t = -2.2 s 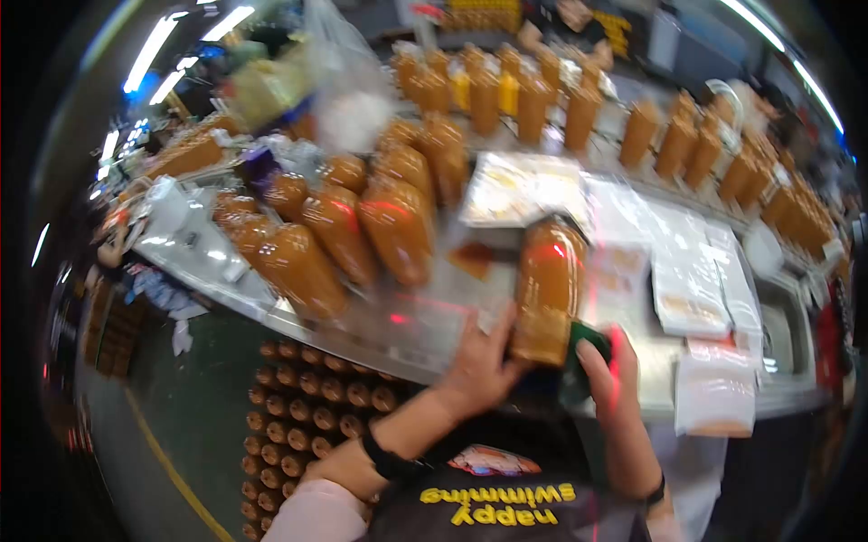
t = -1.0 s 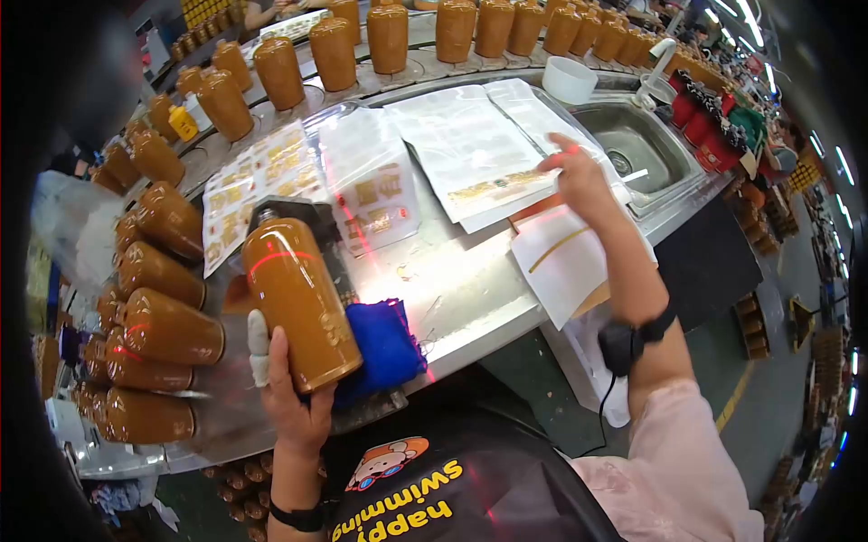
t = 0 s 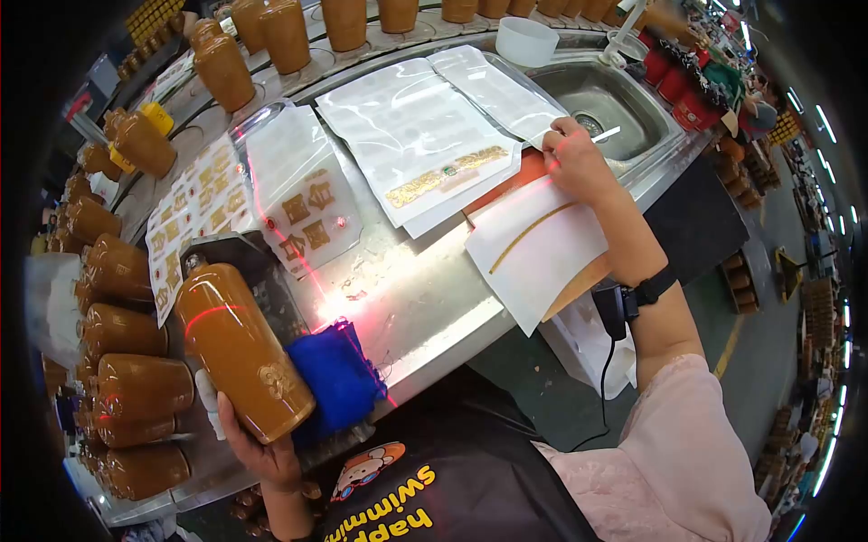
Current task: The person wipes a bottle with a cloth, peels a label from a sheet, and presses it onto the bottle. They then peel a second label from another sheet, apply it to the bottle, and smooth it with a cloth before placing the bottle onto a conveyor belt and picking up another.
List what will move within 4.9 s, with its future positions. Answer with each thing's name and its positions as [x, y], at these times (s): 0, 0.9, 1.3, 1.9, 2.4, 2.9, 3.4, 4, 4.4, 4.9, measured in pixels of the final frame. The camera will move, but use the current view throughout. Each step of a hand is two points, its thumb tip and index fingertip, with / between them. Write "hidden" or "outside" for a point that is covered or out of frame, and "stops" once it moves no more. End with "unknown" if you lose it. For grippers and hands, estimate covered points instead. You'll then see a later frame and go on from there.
brown ceramic bottle (small square gold label): [241, 350] [221, 352] [221, 352] [246, 342] [238, 350] [242, 346] [241, 347] [240, 347] [250, 340] [243, 346]
green flat squeegee: hidden [370, 310] [265, 157] [231, 249] [217, 316] [224, 320] [233, 324] [228, 320] [223, 307] [191, 334]
small square gold label: [586, 140] [328, 372] [239, 203] [196, 228] [216, 358] [222, 343] [220, 342] [218, 342] [229, 333] [218, 341]
left hand: [278, 428]/[218, 390] [320, 380]/[320, 368] [251, 423]/[229, 402] [295, 422]/[202, 374] [213, 389]/[183, 331] [206, 337]/[192, 301] [201, 343]/[191, 303] [199, 342]/[190, 302] [200, 341]/[190, 301] [176, 362]/[182, 310]
right hand: [547, 153]/[547, 145] [336, 350]/[313, 314] [231, 196]/[247, 178] [191, 219]/[198, 201] [206, 339]/[208, 325] [240, 362]/[193, 331] [246, 363]/[197, 331] [241, 362]/[195, 330] [230, 317]/[202, 276] [219, 335]/[191, 326]

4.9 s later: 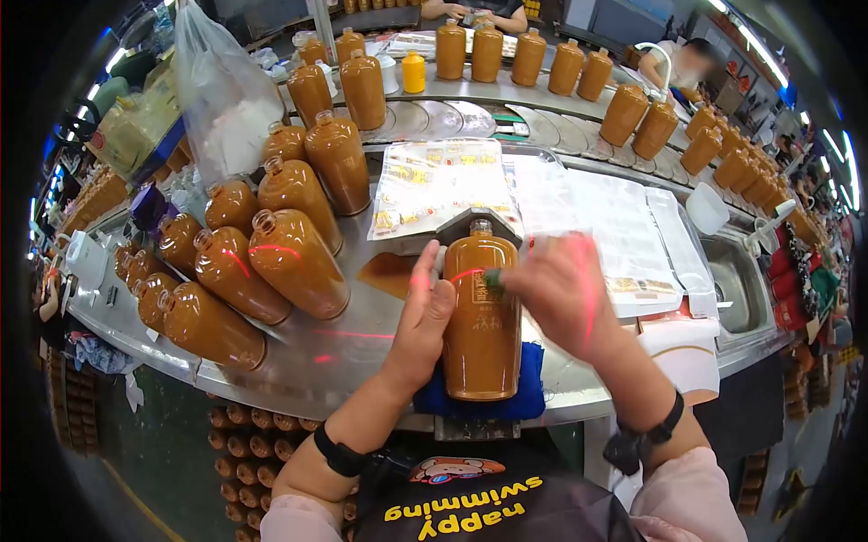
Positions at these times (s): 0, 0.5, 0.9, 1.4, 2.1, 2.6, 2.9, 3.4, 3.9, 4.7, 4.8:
brown ceramic bottle (small square gold label): [481, 314] [480, 315] [480, 311] [478, 314] [482, 316] [444, 364] [139, 403] [137, 325] stops
brown ceramic bottle (large gold characters): hidden hidden hidden hidden hidden hidden hidden hidden [499, 92] [559, 97] [581, 124]
green flat squeegee: [496, 279] [493, 221] [497, 275] [525, 404] [453, 260] [589, 298] [534, 276] [529, 232] hidden hidden hidden
small square gold label: [486, 298] [485, 296] [486, 297] [487, 297] [461, 331] [437, 361] hidden hidden hidden hidden hidden
left hand: [449, 286]/[438, 248] [471, 413]/[463, 344] [492, 404]/[498, 353] [471, 399]/[433, 333] [438, 231]/[465, 237] [389, 264]/[411, 266] [89, 387]/[93, 372] [111, 290]/[111, 300] [102, 313]/[91, 315] [317, 354]/[274, 297] [377, 339]/[338, 251]
right hand: [522, 297]/[516, 276] [491, 242]/[496, 227] [512, 282]/[513, 266] [510, 392]/[506, 376] [466, 274]/[471, 259] [591, 280]/[591, 268] [547, 250]/[537, 228] [538, 197]/[512, 185] [489, 66]/[483, 45] [589, 48]/[599, 50] [620, 54]/[634, 60]

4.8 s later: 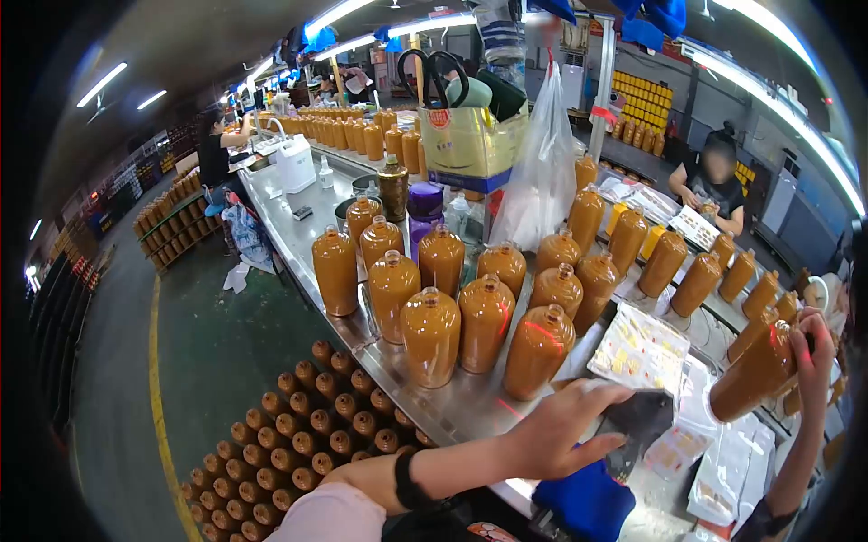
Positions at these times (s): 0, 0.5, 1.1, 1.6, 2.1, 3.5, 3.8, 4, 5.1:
brown ceramic bottle (large gold characters): [754, 373] [615, 481] [637, 468] [645, 471] [655, 480] [642, 464] stops
green flat squeegee: hidden [650, 486] hidden hidden [721, 500] hidden hidden hidden [680, 436]
label with large gold characters and red logo: [687, 445] [687, 445] [687, 445] [702, 453] [709, 480] [724, 455] [719, 471] [710, 479] [654, 454]
left hand: [617, 447]/[629, 388] [639, 452]/[642, 458] [651, 444]/[639, 417] [643, 458]/[643, 416] [687, 477]/[690, 472] [647, 446]/[639, 418] [641, 458]/[636, 424] [636, 458]/[635, 420] [637, 466]/[634, 413]
right hand: [795, 332]/[800, 339] [669, 454]/[658, 443] [701, 449]/[710, 450] [710, 450]/[713, 454] [717, 484]/[715, 482] [729, 445]/[735, 447] [715, 465]/[723, 467] [705, 472]/[714, 472] [663, 429]/[670, 429]

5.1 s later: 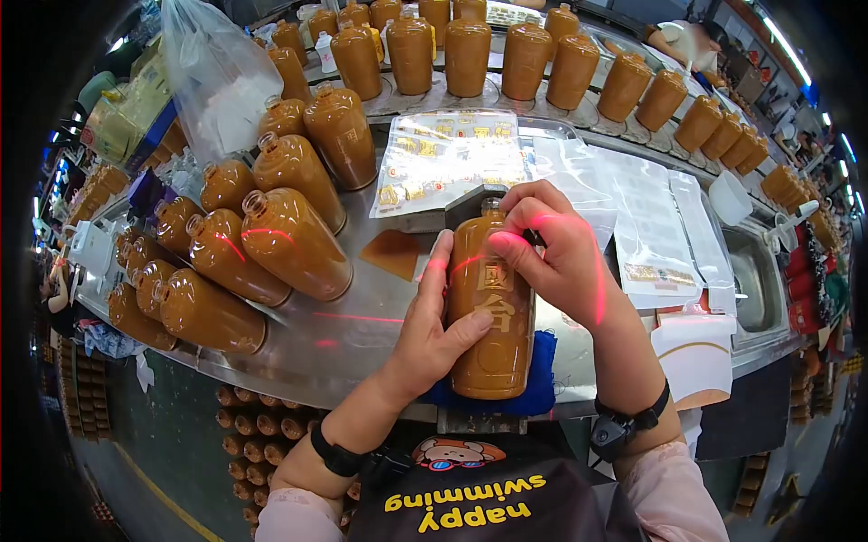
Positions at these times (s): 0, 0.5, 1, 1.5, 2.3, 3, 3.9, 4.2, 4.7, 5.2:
green flat squeegee: [534, 237] [530, 236] [530, 236] [538, 262] [548, 299] stops
right hand: [496, 242]/[513, 234] [492, 243]/[508, 231] [491, 243]/[508, 233] [543, 242]/[539, 208] [518, 311]/[536, 246] [523, 309]/[535, 246] [514, 309]/[535, 245] stops

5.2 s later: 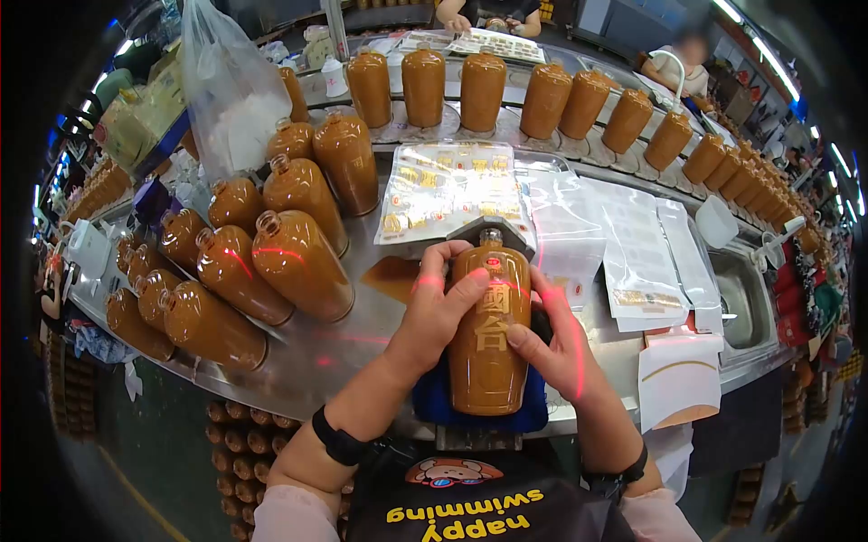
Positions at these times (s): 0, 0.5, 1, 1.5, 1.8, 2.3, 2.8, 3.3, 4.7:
green flat squeegee: [541, 323] [541, 322] [541, 323] [541, 323] [555, 298] [556, 272] [551, 282] hidden hidden
left hand: [482, 273]/[471, 250] [479, 256]/[473, 244] [487, 305]/[494, 261] [485, 256]/[488, 228] [484, 253]/[485, 226] [488, 259]/[484, 227] [492, 266]/[487, 229] [482, 261]/[482, 230] [478, 297]/[481, 257]

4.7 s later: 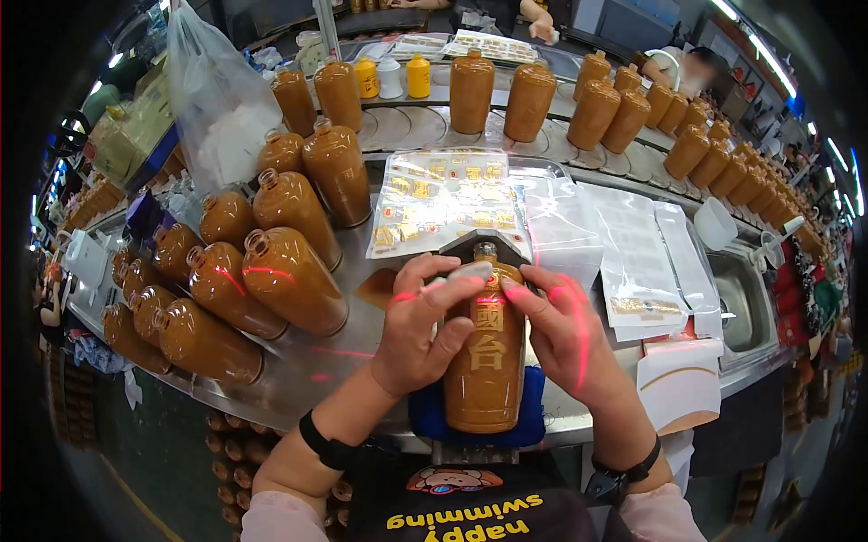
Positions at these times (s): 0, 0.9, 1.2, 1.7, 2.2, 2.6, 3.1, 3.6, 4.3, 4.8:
green flat squeegee: hidden [555, 283] [503, 314] [531, 274] [510, 330] [548, 335] [554, 348] [566, 355] [605, 348] hidden
label with large gold characters and red logo: [488, 329] [485, 329] [483, 328] [483, 329] [492, 327] [495, 330] [495, 322] [496, 331] [489, 326] [470, 322]
left hand: [470, 316]/[472, 275] [478, 284]/[491, 255] [446, 274]/[450, 234] [470, 387]/[453, 296] [476, 425]/[446, 350] [476, 427]/[461, 329] [499, 429]/[522, 372] [494, 337]/[510, 293] [465, 293]/[466, 245] [442, 393]/[426, 336]
right hand: [538, 320]/[514, 282] [543, 268]/[540, 257] [508, 286]/[504, 264] [524, 298]/[521, 276] [516, 325]/[522, 305] [556, 314]/[553, 308] [561, 330]/[558, 324] [564, 345]/[563, 335] [605, 346]/[604, 325] [685, 316]/[676, 307]

